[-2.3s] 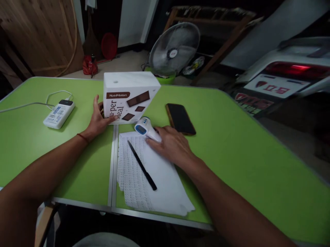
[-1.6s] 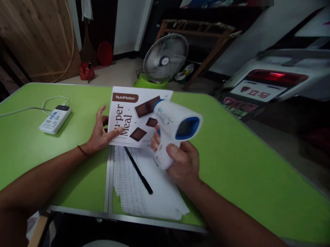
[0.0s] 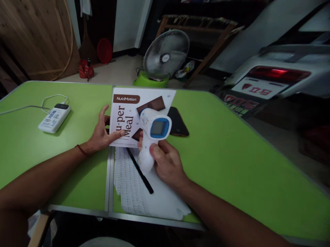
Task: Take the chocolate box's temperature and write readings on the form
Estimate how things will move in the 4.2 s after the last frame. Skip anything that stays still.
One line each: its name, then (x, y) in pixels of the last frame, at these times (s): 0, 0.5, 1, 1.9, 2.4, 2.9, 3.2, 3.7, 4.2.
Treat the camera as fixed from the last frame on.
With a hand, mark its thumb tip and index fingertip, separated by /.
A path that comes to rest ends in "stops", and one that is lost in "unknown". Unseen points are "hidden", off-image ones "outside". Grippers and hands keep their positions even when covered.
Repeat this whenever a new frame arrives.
right hand: (149, 143)/(139, 139) (150, 143)/(139, 138) (149, 143)/(139, 138) (147, 145)/(140, 143) (146, 146)/(141, 144) (145, 147)/(141, 146) stops

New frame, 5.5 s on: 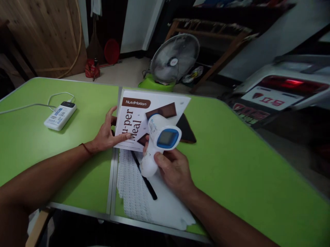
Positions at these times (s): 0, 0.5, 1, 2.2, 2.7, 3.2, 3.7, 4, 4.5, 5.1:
white chocolate box: (146, 120) (138, 105) (136, 104) stops
white and blue infrared thermometer: (158, 143) (153, 137) (158, 138) stops
black pen: (143, 176) (143, 176) (143, 176) (172, 153) (169, 150) (168, 152) stops
left hand: (131, 137)/(118, 106) (122, 124)/(104, 96) (119, 119)/(105, 98) (129, 150)/(126, 140) stops
right hand: (150, 152)/(148, 153) (149, 146)/(151, 136) (154, 144)/(159, 138) (150, 143)/(145, 144) (144, 148)/(143, 149) (144, 148)/(146, 152) stops

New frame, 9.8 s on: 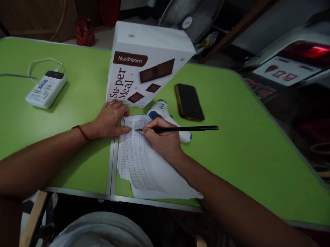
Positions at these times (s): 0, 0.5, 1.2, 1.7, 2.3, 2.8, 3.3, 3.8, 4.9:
black pen: (177, 129) (178, 129) (179, 128) (178, 129) (176, 130) (177, 129) (178, 129) (181, 127) (169, 129)

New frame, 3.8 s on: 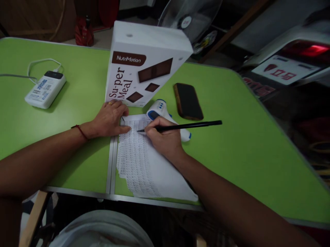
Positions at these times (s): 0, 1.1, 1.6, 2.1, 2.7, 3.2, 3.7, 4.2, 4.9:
black pen: (180, 126) (168, 128) (162, 123) (163, 122) (164, 122) (163, 122) (164, 121) (165, 127) (167, 123)
left hand: (127, 128)/(125, 117) (127, 129)/(124, 118) (125, 126)/(123, 115) (124, 125)/(124, 114) (121, 119)/(123, 114) (121, 118)/(125, 113) (121, 118)/(126, 111) (123, 121)/(125, 113) (125, 120)/(126, 113)
right hand: (147, 129)/(150, 133) (141, 128)/(144, 133) (139, 125)/(143, 130) (140, 125)/(142, 129) (141, 124)/(142, 129) (140, 124)/(142, 130) (140, 124)/(142, 129) (138, 128)/(142, 132) (139, 128)/(143, 132)

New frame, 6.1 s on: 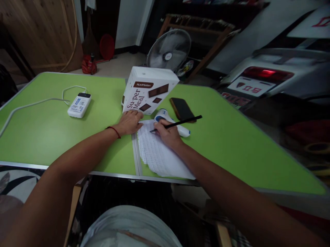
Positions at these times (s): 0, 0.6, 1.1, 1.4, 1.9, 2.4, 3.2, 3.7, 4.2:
right hand: (152, 122)/(159, 131) (156, 118)/(156, 130) (158, 117)/(156, 129) (157, 117)/(156, 130) (158, 117)/(156, 130) (158, 117)/(156, 130) (158, 117)/(156, 130) (162, 116)/(158, 130) (162, 115)/(158, 129)

